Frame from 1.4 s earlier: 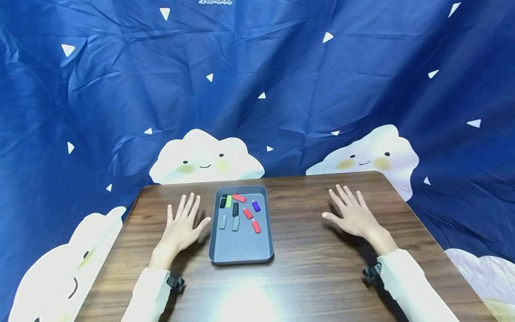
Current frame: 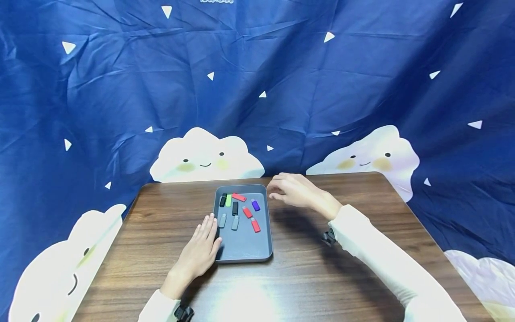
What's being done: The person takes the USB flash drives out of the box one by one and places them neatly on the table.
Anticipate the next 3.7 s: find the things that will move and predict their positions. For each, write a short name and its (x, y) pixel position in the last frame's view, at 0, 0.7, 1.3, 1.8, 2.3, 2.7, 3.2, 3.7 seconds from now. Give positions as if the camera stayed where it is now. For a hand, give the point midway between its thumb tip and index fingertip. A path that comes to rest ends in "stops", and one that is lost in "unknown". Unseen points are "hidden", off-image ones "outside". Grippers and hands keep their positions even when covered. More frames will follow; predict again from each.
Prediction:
right hand: (275, 193) (256, 195) (242, 199) (236, 200) (230, 204) (228, 208) (228, 211) (226, 215)

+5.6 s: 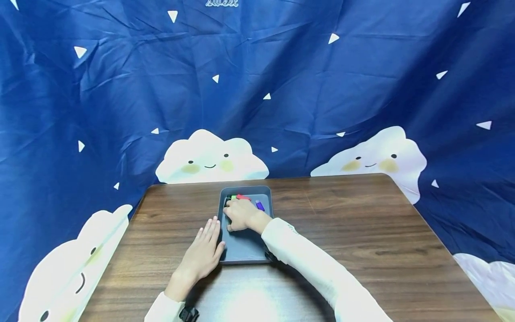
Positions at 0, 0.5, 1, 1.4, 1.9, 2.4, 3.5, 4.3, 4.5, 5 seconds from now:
gray USB flash drive: (228, 221) (228, 221) (230, 219) (234, 218) (240, 215) (245, 211) (260, 205) (271, 201) (274, 198) (281, 195)
right hand: (232, 220) (233, 219) (234, 217) (238, 217) (242, 215) (249, 212) (263, 205) (275, 201) (277, 199) (284, 195)

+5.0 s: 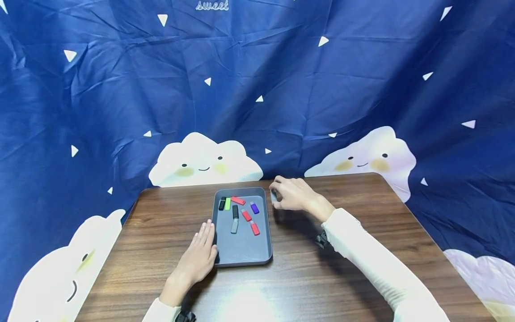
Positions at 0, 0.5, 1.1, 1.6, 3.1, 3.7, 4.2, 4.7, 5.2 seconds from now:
gray USB flash drive: (274, 196) (280, 195) (284, 196) (286, 198) stops
right hand: (278, 196) (284, 195) (288, 196) (291, 197) (291, 200) (291, 199) (293, 199) (289, 198) (281, 198)

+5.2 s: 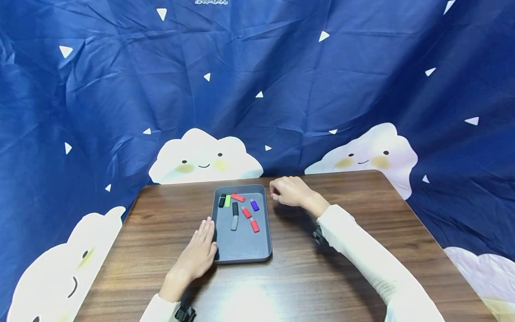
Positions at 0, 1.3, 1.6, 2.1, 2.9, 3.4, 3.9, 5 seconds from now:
right hand: (280, 195) (262, 199) (258, 202) (251, 205) (244, 212) (241, 214) (239, 216) (240, 223)

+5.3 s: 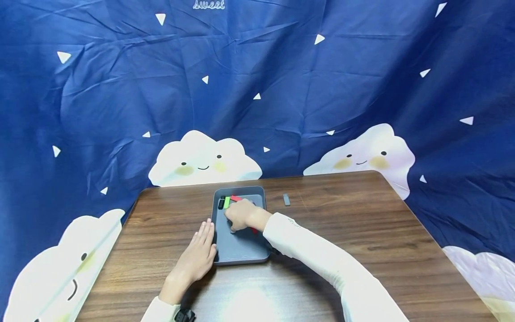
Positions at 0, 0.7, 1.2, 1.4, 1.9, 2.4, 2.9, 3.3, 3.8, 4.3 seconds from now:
gray USB flash drive: (232, 226) (230, 224) (230, 223) (229, 224) (229, 223) (229, 222) (231, 221) (234, 220) (237, 218) (241, 216)
right hand: (237, 226) (235, 225) (235, 225) (235, 225) (234, 223) (234, 223) (236, 222) (238, 220) (242, 218) (246, 216)

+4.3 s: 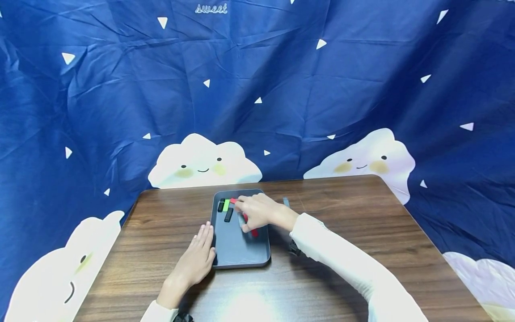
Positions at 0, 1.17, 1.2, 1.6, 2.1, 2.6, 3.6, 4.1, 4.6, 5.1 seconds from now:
gray USB flash drive: (241, 220) (254, 213) (254, 213) (258, 211) (264, 210) (269, 208) (278, 203) (283, 200) (287, 201) (292, 201)
right hand: (246, 219) (259, 214) (259, 214) (262, 211) (268, 210) (273, 208) (283, 204) (288, 201) (292, 201) (297, 201)

